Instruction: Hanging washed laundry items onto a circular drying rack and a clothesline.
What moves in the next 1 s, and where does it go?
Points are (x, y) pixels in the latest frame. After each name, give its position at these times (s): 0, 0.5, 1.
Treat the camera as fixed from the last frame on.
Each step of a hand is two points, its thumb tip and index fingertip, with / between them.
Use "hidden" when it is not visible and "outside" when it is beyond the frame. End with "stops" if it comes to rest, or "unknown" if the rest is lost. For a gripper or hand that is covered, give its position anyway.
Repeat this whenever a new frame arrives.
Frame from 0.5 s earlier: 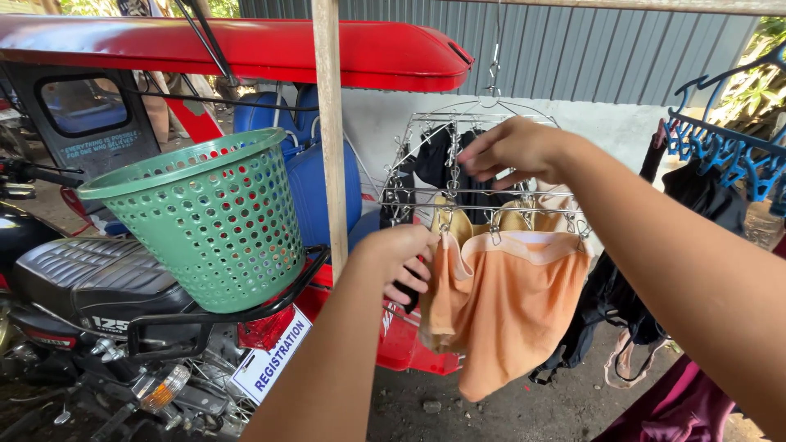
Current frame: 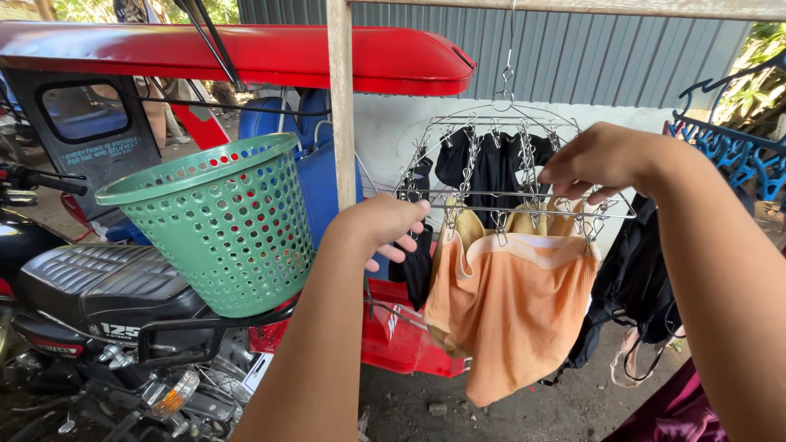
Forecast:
metal clip drying rack with laundry: (507, 221) (486, 222) (468, 218)
left hand: (423, 206)/(417, 230) (416, 218)/(409, 242) (320, 202)/(317, 216)
right hand: (550, 176)/(542, 178) (511, 220)/(510, 223) (414, 198)/(425, 182)

